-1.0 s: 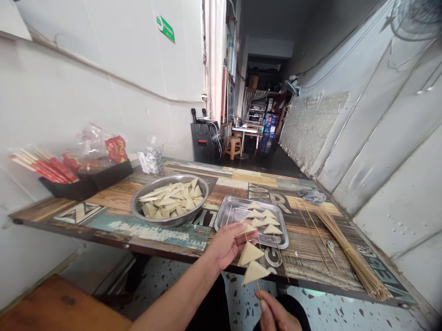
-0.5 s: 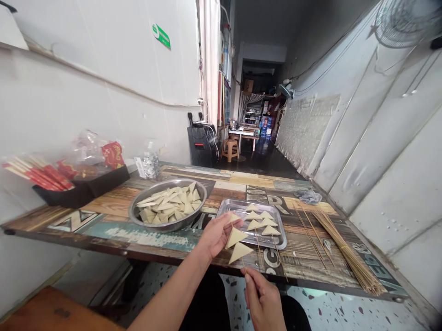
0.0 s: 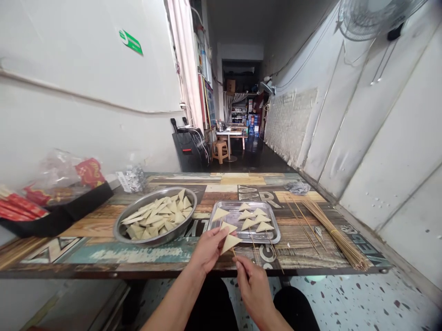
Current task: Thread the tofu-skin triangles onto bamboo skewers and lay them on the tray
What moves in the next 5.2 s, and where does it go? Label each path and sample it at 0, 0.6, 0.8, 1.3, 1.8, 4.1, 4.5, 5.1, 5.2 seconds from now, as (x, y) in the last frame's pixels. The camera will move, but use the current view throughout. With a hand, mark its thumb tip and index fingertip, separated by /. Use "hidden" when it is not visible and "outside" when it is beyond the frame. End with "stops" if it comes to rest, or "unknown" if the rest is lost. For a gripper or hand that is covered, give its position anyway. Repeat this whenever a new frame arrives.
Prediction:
bamboo skewer with three tofu-skin triangles: (228, 230) (230, 231) (230, 231) (231, 218) (228, 220) (223, 219) stops
bamboo skewer: hidden hidden hidden hidden hidden hidden (296, 208) (267, 236) (264, 244)
left hand: (231, 228)/(234, 230) (232, 227)/(235, 229) (231, 225)/(234, 228) (231, 235)/(228, 227) (230, 239)/(229, 240) (160, 209)/(156, 204) (165, 205)/(159, 203) (160, 200)/(159, 201) (159, 196)/(160, 196)
right hand: (239, 263)/(231, 260) (240, 269)/(232, 264) (242, 264)/(233, 261) (238, 243)/(236, 241) (240, 238)/(240, 237) (313, 213)/(316, 221) (295, 207)/(293, 209) (276, 259)/(272, 258) (271, 264)/(269, 264)

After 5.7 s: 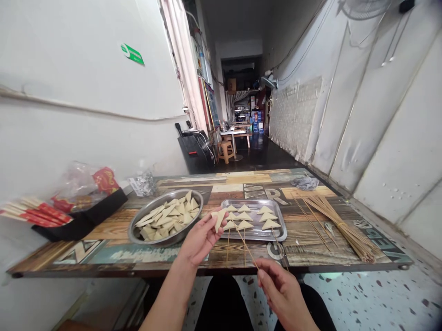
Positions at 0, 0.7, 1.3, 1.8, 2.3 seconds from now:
bamboo skewer: (247, 249) (255, 244) (280, 214) (254, 254) (252, 256)
tofu-skin triangle: (219, 218) (235, 222) (256, 238) (241, 224) (237, 226)
left hand: (217, 217)/(221, 209) (233, 222)/(235, 214) (264, 245)/(262, 237) (238, 228)/(235, 224) (233, 226)/(233, 225)
right hand: (259, 271)/(253, 264) (260, 264)/(255, 256) (267, 241)/(264, 239) (263, 278)/(252, 266) (268, 289)/(255, 276)

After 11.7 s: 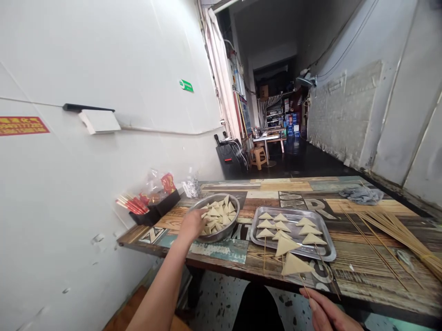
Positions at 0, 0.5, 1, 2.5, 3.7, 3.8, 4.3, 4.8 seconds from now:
bamboo skewer: hidden hidden hidden (292, 270) (292, 267) (292, 267) (298, 253) (298, 239)
tofu-skin triangle: hidden hidden hidden (294, 274) (295, 274) (295, 274) (299, 256) (297, 237)
tofu-skin triangle: hidden hidden hidden (284, 253) (286, 253) (286, 253) (292, 239) (296, 227)
tofu-skin triangle: hidden (206, 210) (262, 227) (271, 226) (280, 235) (280, 235) (287, 225) (292, 218)
left hand: (207, 218)/(208, 211) (210, 212)/(212, 210) (260, 228)/(263, 222) (270, 222)/(273, 223) (279, 229)/(282, 229) (280, 230)/(282, 230) (272, 220)/(274, 222) (253, 241)/(250, 230)

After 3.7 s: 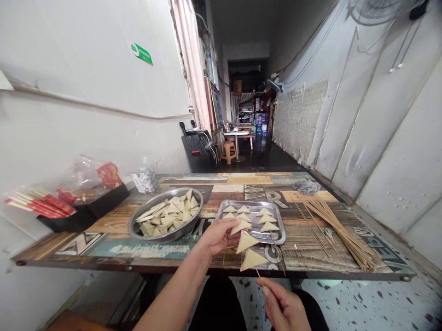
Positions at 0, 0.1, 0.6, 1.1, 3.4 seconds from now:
bamboo skewer: (250, 255) (250, 255) (256, 241) (258, 228) (253, 224)
tofu-skin triangle: (252, 260) (252, 260) (256, 243) (257, 226) (252, 218)
tofu-skin triangle: (246, 242) (246, 242) (252, 229) (256, 218) (250, 209)
tofu-skin triangle: (242, 226) (242, 226) (248, 216) (253, 210) (248, 201)
left hand: (241, 221)/(243, 221) (241, 222)/(244, 221) (234, 213)/(236, 214) (214, 235)/(212, 225) (213, 268)/(218, 265)
right hand: (263, 289)/(253, 285) (262, 289)/(252, 285) (264, 268)/(257, 263) (264, 243)/(261, 243) (296, 249)/(295, 256)

